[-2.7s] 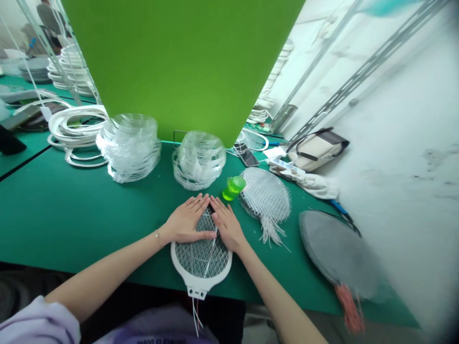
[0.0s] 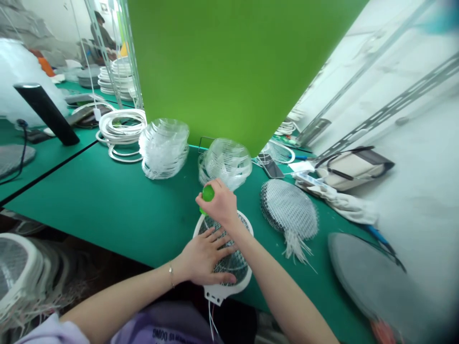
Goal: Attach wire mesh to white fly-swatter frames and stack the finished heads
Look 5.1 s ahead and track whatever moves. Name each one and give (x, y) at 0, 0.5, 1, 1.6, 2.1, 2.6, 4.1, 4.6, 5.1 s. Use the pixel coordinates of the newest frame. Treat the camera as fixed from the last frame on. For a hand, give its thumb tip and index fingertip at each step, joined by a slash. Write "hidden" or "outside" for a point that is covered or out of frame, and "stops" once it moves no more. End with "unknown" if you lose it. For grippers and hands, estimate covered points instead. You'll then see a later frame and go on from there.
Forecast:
white fly-swatter head with wire mesh: (223, 251) (223, 251) (223, 251) (223, 251) (223, 251) (221, 250) outside outside outside
translucent green cylinder: (207, 199) (205, 201) (216, 246) (223, 289) (269, 204) (256, 194) stops
left hand: (238, 284)/(239, 249) (237, 271)/(236, 249) (208, 211)/(217, 207) (224, 237)/(233, 219) (205, 211)/(200, 204) (208, 216)/(207, 214) outside outside outside
right hand: (199, 196)/(203, 191) (199, 194)/(203, 191) (212, 236)/(216, 234) (219, 282)/(221, 278) (268, 196)/(274, 195) (248, 214)/(251, 217) unknown

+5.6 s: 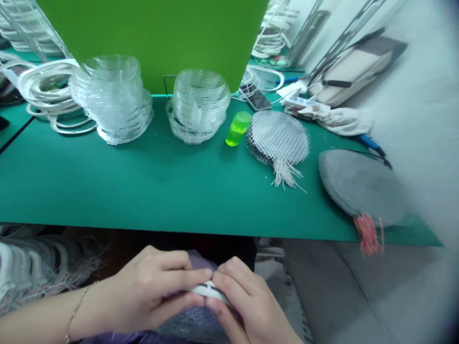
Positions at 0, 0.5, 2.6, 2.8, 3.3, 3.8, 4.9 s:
white fly-swatter head with wire mesh: (202, 315) (198, 315) (196, 302) (179, 309) (187, 310) (189, 313) (185, 306)
left hand: (200, 294)/(212, 281) (203, 297)/(195, 302) (185, 289)/(198, 282) (186, 296)/(199, 297) (187, 293)/(202, 302) (189, 299)/(184, 329) (188, 279)/(202, 284)
right hand: (210, 298)/(204, 292) (214, 296)/(210, 300) (214, 298)/(211, 273) (201, 291)/(186, 274) (198, 296)/(186, 266) (181, 294)/(202, 309) (201, 283)/(190, 282)

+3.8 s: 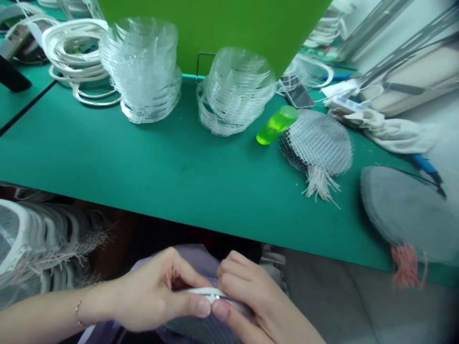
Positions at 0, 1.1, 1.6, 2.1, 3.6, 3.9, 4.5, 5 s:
white fly-swatter head with wire mesh: (208, 315) (204, 305) (205, 301) (205, 308) (198, 300) (198, 300) (197, 300) (193, 300)
left hand: (223, 311)/(210, 339) (218, 285)/(229, 291) (214, 285)/(228, 282) (214, 299)/(207, 316) (212, 283)/(221, 282) (206, 274)/(216, 276) (206, 269)/(215, 276) (201, 287)/(212, 285)
right hand: (211, 302)/(228, 318) (227, 289)/(216, 287) (220, 289)/(213, 282) (208, 293)/(226, 310) (218, 285)/(207, 287) (219, 284)/(210, 292) (213, 284)/(208, 297) (213, 292)/(205, 301)

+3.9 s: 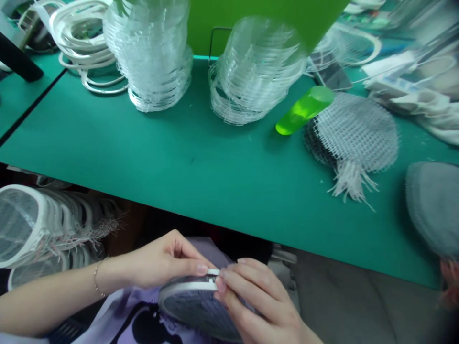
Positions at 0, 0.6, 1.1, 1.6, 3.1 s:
left hand: (214, 275)/(225, 276) (214, 270)/(223, 276) (208, 288)/(220, 285) (211, 292)/(223, 291) unknown
right hand: (228, 287)/(217, 294) (221, 287)/(215, 298) (221, 295)/(211, 300) (213, 283)/(211, 279) unknown

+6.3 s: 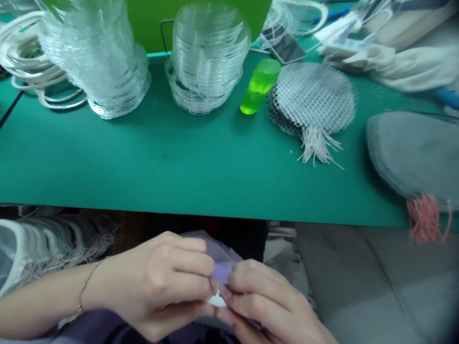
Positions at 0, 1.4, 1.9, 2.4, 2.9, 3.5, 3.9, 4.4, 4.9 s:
white fly-swatter head with wire mesh: (215, 313) hidden (210, 305) (200, 303) (205, 288) (201, 287) (203, 284) (197, 288) (193, 282)

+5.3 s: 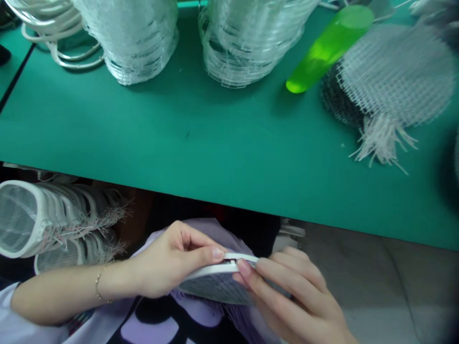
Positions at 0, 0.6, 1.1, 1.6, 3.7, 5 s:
white fly-swatter head with wire mesh: (222, 279) (227, 283) (235, 307) (225, 296) (227, 326) (226, 294)
left hand: (234, 253)/(239, 267) (242, 260)/(254, 281) (233, 311)/(247, 322) (221, 295)/(221, 317) outside/(258, 332) (256, 271)/(251, 292)
right hand: (253, 265)/(238, 271) (252, 275)/(242, 290) (242, 311)/(242, 299) (233, 292)/(237, 305) outside/(250, 317) (255, 286)/(251, 306)

